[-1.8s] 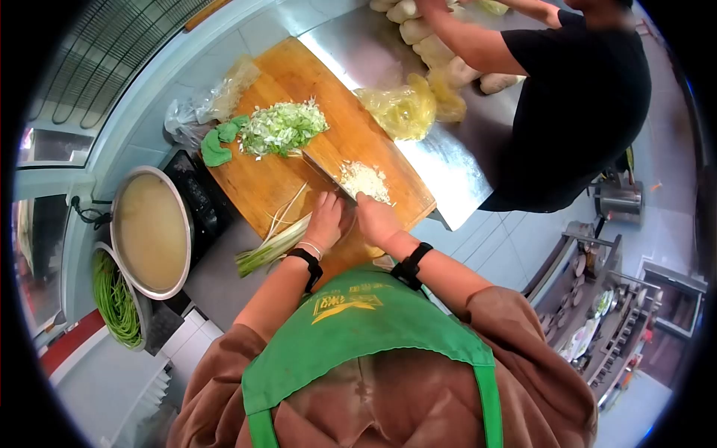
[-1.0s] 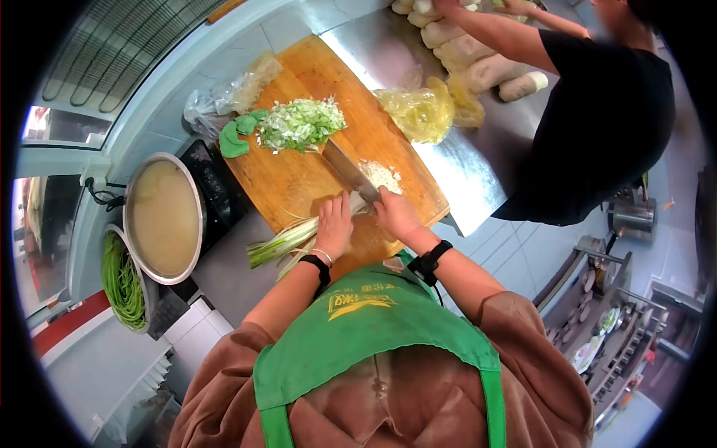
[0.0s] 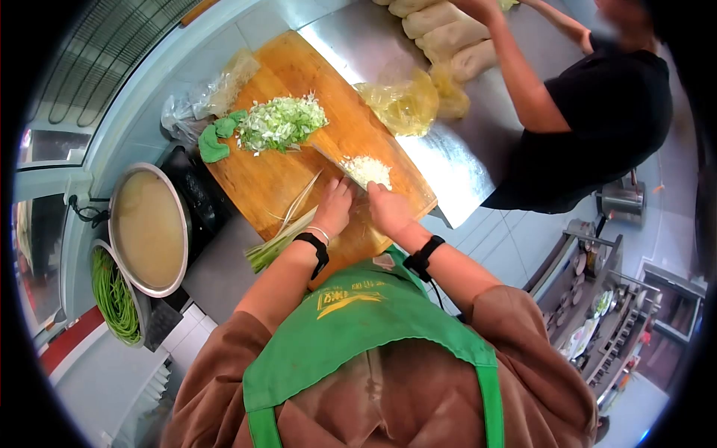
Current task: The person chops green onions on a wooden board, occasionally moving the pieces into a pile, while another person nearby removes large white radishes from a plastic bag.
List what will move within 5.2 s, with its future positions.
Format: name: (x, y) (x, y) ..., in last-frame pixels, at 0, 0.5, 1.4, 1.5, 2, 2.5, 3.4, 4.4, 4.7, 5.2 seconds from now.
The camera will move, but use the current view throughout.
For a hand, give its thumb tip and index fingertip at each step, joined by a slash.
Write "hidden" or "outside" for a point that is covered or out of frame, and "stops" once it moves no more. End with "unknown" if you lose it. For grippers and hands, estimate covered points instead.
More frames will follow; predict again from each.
left hand: (352, 196)/(354, 185) (351, 197)/(354, 189) (350, 199)/(350, 192) (353, 200)/(352, 192) (349, 203)/(349, 193) (350, 205)/(349, 192) (345, 201)/(346, 193) (347, 204)/(345, 196) (345, 210)/(342, 199) (345, 210)/(342, 200)
right hand: (374, 193)/(374, 189) (373, 194)/(377, 190) (366, 191)/(371, 187) (370, 189)/(373, 185) (376, 200)/(375, 193) (371, 197)/(374, 192) (366, 200)/(365, 191) (364, 198)/(365, 193) (369, 202)/(373, 196) (370, 211)/(370, 205)

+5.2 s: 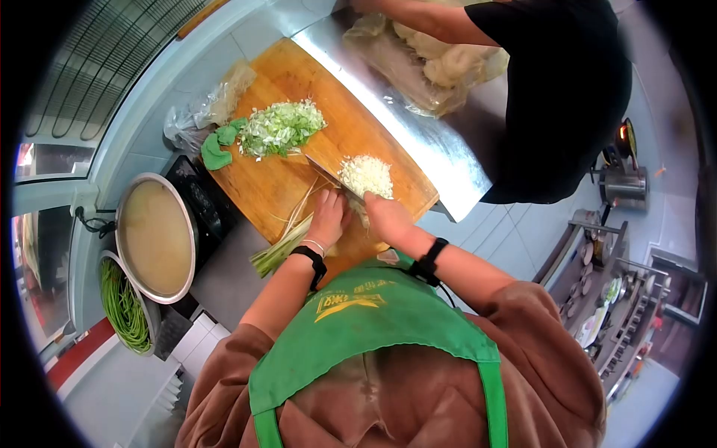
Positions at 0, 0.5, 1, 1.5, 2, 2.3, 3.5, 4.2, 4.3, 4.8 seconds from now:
steel cleaver: (336, 180) (329, 174) (355, 170) (343, 182) (329, 183) (332, 185) (341, 170) (341, 174) (340, 169) (342, 174)
bunch of green onions: (297, 236) (296, 235) (301, 232) (301, 233) (296, 238) (296, 238) (303, 232) (307, 225) stops
right hand: (373, 209)/(372, 202) (361, 200)/(363, 194) (380, 195)/(384, 191) (372, 209)/(377, 205) (363, 208)/(361, 200) (366, 210)/(365, 203) (369, 194)/(373, 189) (374, 196)/(375, 193) (372, 190)/(374, 187) (371, 197)/(374, 194)

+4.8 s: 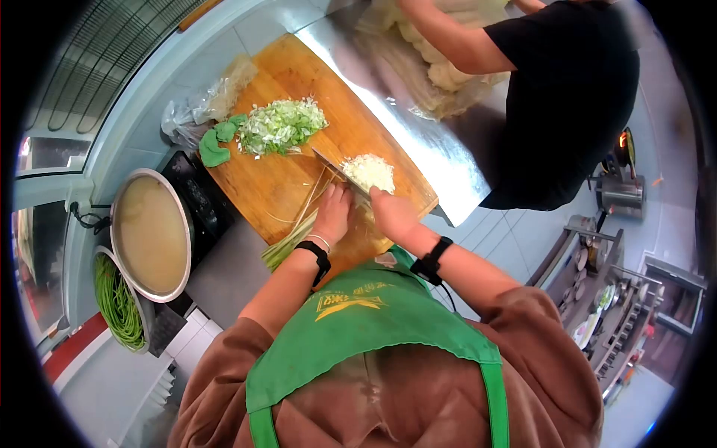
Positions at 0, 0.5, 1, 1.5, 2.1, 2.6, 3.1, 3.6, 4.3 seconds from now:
left hand: (350, 203)/(352, 194) (334, 205)/(328, 196) (347, 202)/(342, 189) (348, 204)/(348, 193) (350, 205)/(349, 195) (348, 205)/(348, 196) (351, 206)/(349, 196) (346, 209)/(345, 197) (349, 207)/(345, 201)

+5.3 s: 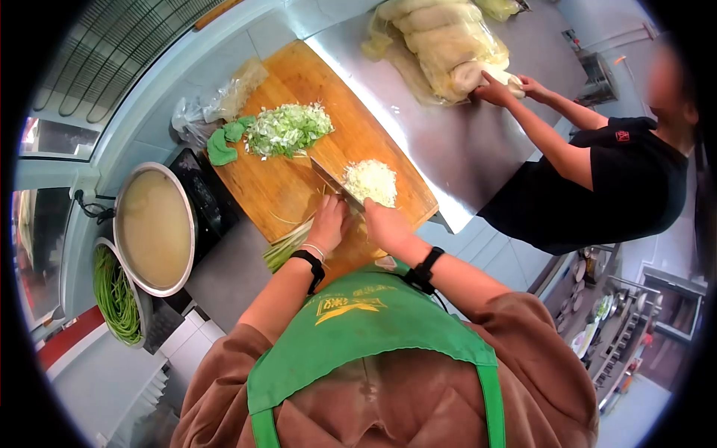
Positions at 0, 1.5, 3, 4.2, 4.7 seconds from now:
steel cleaver: (338, 186) (340, 189) (350, 184) stops
right hand: (367, 212)/(369, 207) (371, 221)/(372, 214) (380, 211)/(381, 205) (379, 204)/(383, 200) (380, 210)/(382, 207)

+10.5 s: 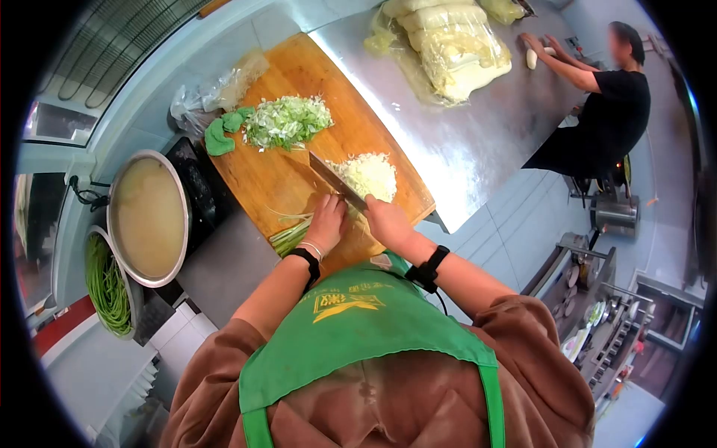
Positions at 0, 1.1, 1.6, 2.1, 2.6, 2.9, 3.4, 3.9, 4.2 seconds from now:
steel cleaver: (338, 183) (332, 186) (325, 180) (369, 168) (343, 189) (329, 187) (332, 186) (332, 192) (346, 203)
left hand: (345, 213)/(345, 205) (344, 216)/(344, 206) (343, 216)/(342, 207) (363, 231)/(364, 225) (341, 221)/(340, 209) (342, 218)/(340, 208) (339, 218)/(340, 208) (340, 219)/(340, 208) (342, 230)/(340, 217)
right hand: (368, 209)/(368, 205) (361, 212)/(365, 207) (356, 206)/(361, 202) (387, 199)/(392, 192) (368, 217)/(374, 213) (359, 215)/(363, 213) (359, 212)/(365, 208) (360, 221)/(364, 217) (377, 227)/(380, 220)

